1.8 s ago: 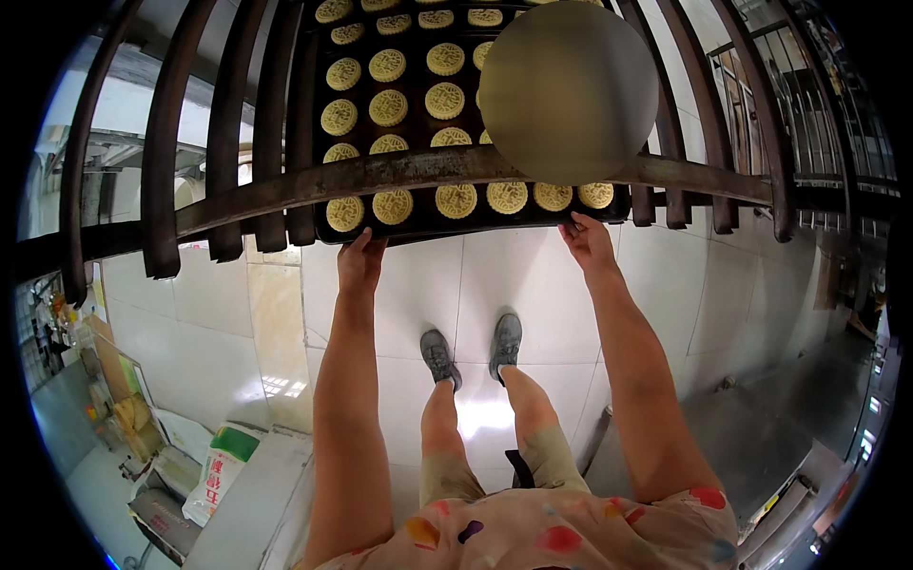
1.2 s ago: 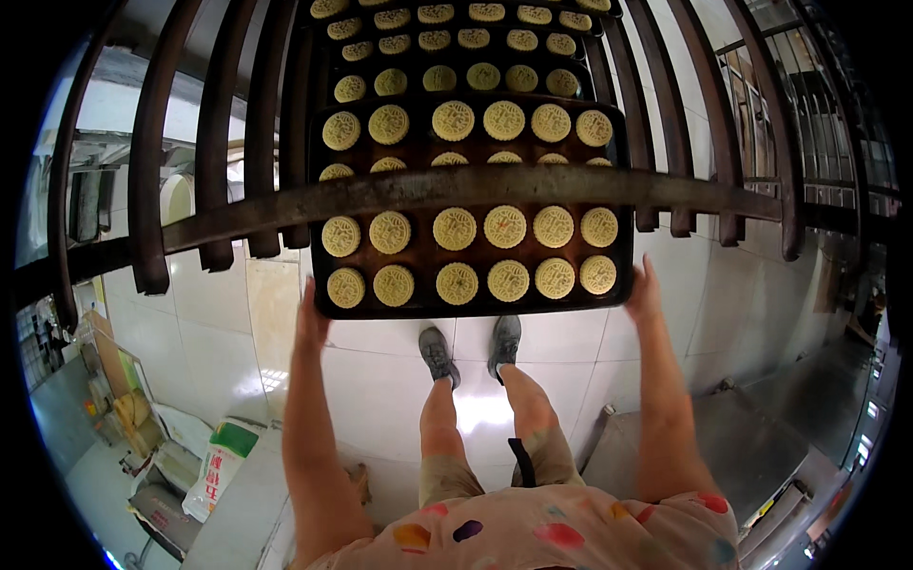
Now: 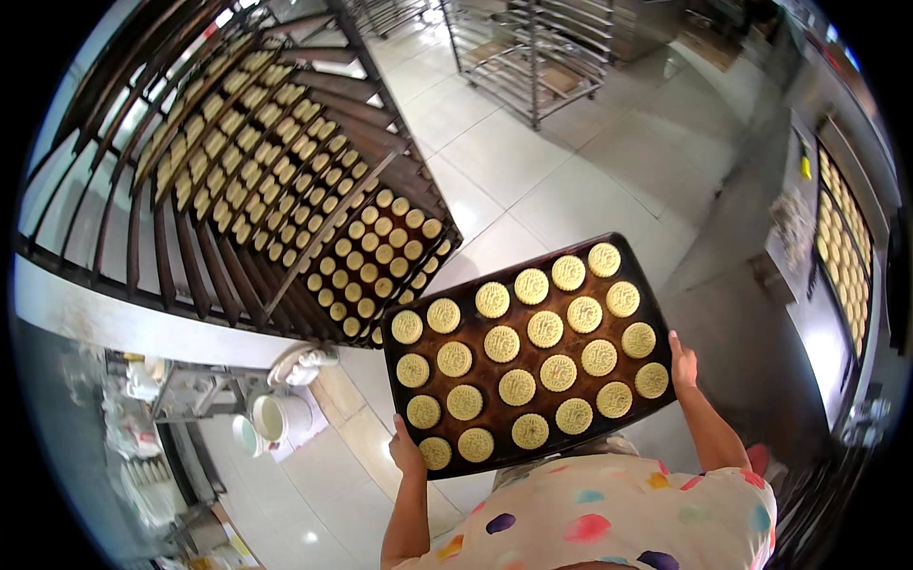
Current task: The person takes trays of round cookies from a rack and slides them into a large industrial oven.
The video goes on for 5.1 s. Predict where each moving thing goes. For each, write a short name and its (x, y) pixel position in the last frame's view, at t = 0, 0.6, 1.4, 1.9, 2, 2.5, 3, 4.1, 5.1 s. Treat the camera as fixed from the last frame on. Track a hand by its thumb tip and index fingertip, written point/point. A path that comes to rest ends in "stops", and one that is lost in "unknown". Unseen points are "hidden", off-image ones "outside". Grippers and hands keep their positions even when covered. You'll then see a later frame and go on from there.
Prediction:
black baking tray of round cookies: (529, 356) (714, 396) (637, 392) (623, 382) (623, 384) (636, 381) (643, 374) (643, 363) (638, 366)
left hand: (395, 418)/(417, 425) (559, 382)/(566, 379) (521, 286)/(523, 305) (511, 279)/(520, 286) (503, 286)/(512, 291) (504, 284)/(510, 292) (509, 278)/(511, 281) (523, 287)/(519, 297) (529, 289)/(527, 301)
right hand: (674, 332)/(672, 352) (794, 475)/(772, 491) (689, 512)/(677, 512) (668, 513)/(661, 507) (662, 518)/(655, 510) (660, 514)/(657, 509) (664, 508)/(659, 503) (673, 506)/(672, 501) (671, 508)/(671, 505)

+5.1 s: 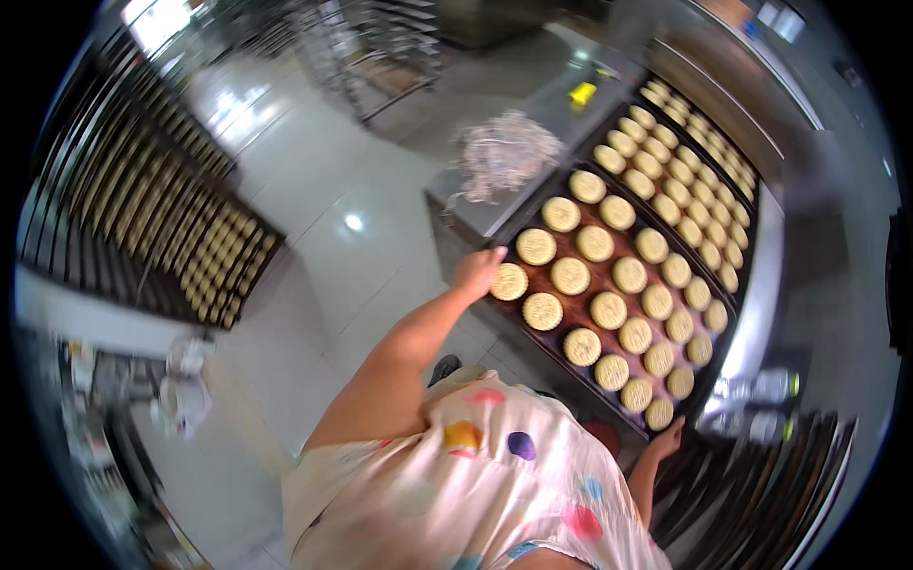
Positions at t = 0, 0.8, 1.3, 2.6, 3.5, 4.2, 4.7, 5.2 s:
black baking tray of round cookies: (616, 299) (608, 297) (610, 299) (610, 297) (626, 288) (631, 278) (631, 275) (626, 263)
left hand: (502, 249)/(495, 264) (491, 247)/(479, 260) (490, 245)/(479, 257) (490, 245)/(481, 254) (507, 283)/(505, 277) (526, 275)/(524, 269) (528, 273)/(519, 266) (519, 310)/(514, 303)
right hand: (682, 417)/(677, 418) (675, 416)/(663, 419) (673, 416)/(661, 419) (675, 411)/(664, 416) (660, 406)/(658, 405) (660, 391)/(663, 382) (662, 386)/(663, 379) (635, 385)/(631, 378)

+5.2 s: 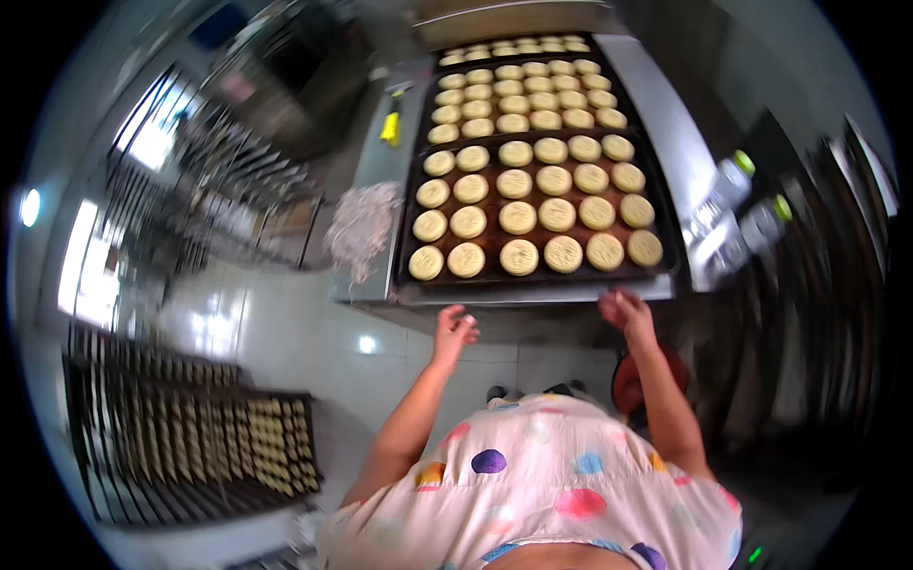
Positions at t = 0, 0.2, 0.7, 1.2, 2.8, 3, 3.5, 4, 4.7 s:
black baking tray of round cookies: hidden hidden (270, 438) (270, 438) (273, 445) (273, 444) (287, 448) (313, 458) (299, 451)
left hand: (472, 317)/(468, 314) (499, 397)/(492, 398) (459, 432)/(456, 433) (400, 495)/(403, 496) (290, 481)/(291, 480) (297, 483)/(297, 484) (298, 496)/(311, 498) (335, 526)/(357, 529) (277, 513)/(292, 509)
right hand: (621, 297)/(617, 292) (601, 335)/(595, 334) (559, 352)/(555, 349) (414, 408)/(417, 406) (284, 402)/(285, 402) (290, 401)/(291, 400) (288, 386)/(298, 388) (324, 382)/(344, 383) (372, 408)/(399, 423)

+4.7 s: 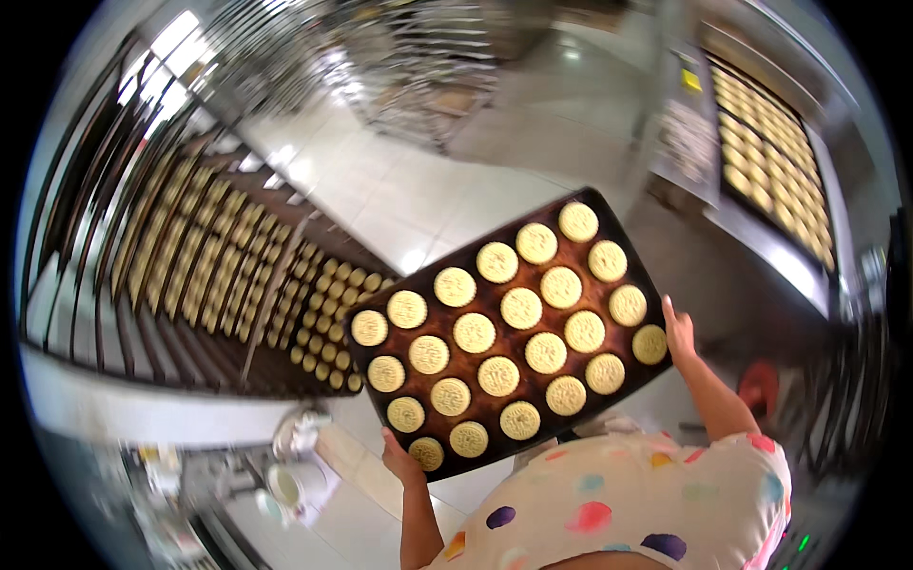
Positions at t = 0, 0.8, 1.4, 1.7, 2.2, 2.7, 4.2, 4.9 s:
black baking tray of round cookies: (511, 332) (509, 355) (524, 359) (533, 355) (551, 332) (549, 331) stops
round patterned cookie: (585, 331) (585, 331) (585, 331) (585, 331) (575, 410) (584, 396) (591, 397) (591, 397)
round patterned cookie: (605, 373) (605, 373) (605, 373) (605, 373) (605, 373) (605, 373) (561, 440) (562, 438)
round patterned cookie: (561, 286) (561, 286) (561, 286) (561, 286) (561, 286) (561, 286) (561, 286) (613, 344)
left hand: (375, 426)/(392, 422) (377, 297)/(396, 300) (383, 309)/(409, 317) (384, 313)/(406, 318) (383, 308)/(404, 313) stops
right hand: (659, 298)/(661, 328) (655, 464)/(644, 466) (660, 453)/(653, 459) (658, 450)/(655, 450) (569, 424)/(596, 404) (569, 410)/(585, 380) (555, 435)/(584, 420) (598, 359)/(613, 327)

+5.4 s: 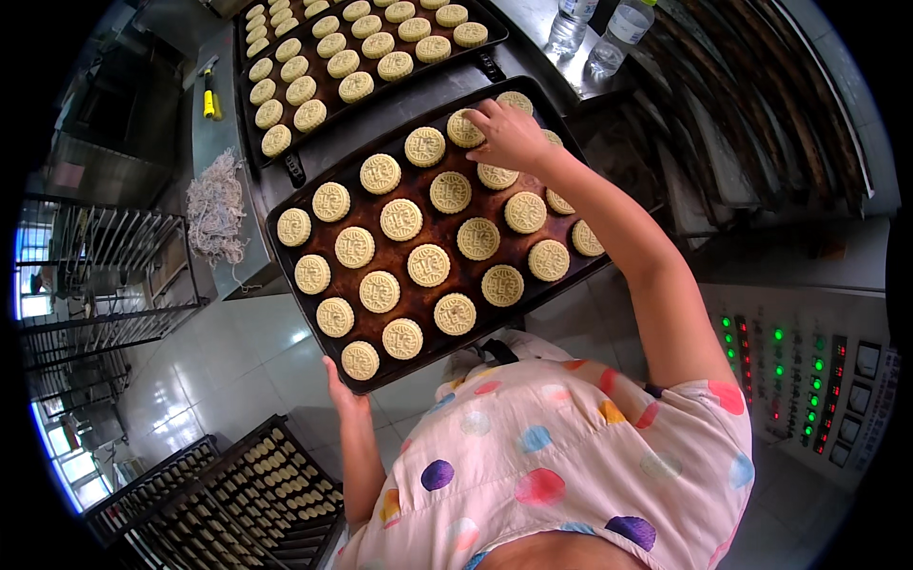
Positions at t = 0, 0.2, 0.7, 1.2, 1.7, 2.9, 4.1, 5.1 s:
left hand: (324, 359)/(341, 346) (324, 359)/(341, 346) (324, 357)/(341, 344) (323, 357)/(340, 344) (319, 346)/(338, 333) (325, 328)/(344, 327) (323, 325)/(338, 325) (328, 322)/(339, 321)
right hand: (474, 155)/(470, 116) (465, 148)/(451, 112) (472, 146)/(454, 115) (538, 130)/(540, 105) (614, 205)/(605, 214) (613, 201)/(606, 205) stops

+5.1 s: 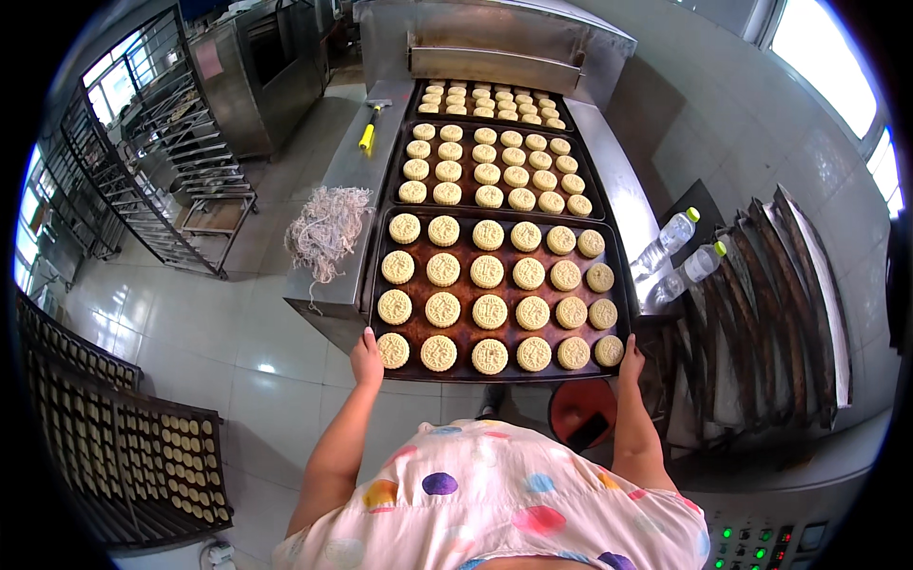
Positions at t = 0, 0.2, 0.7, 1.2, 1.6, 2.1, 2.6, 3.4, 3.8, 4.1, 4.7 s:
left hand: (369, 329)/(373, 339) (368, 322)/(371, 332) (362, 313)/(363, 324) (366, 316)/(368, 329) (364, 311)/(366, 323) stops

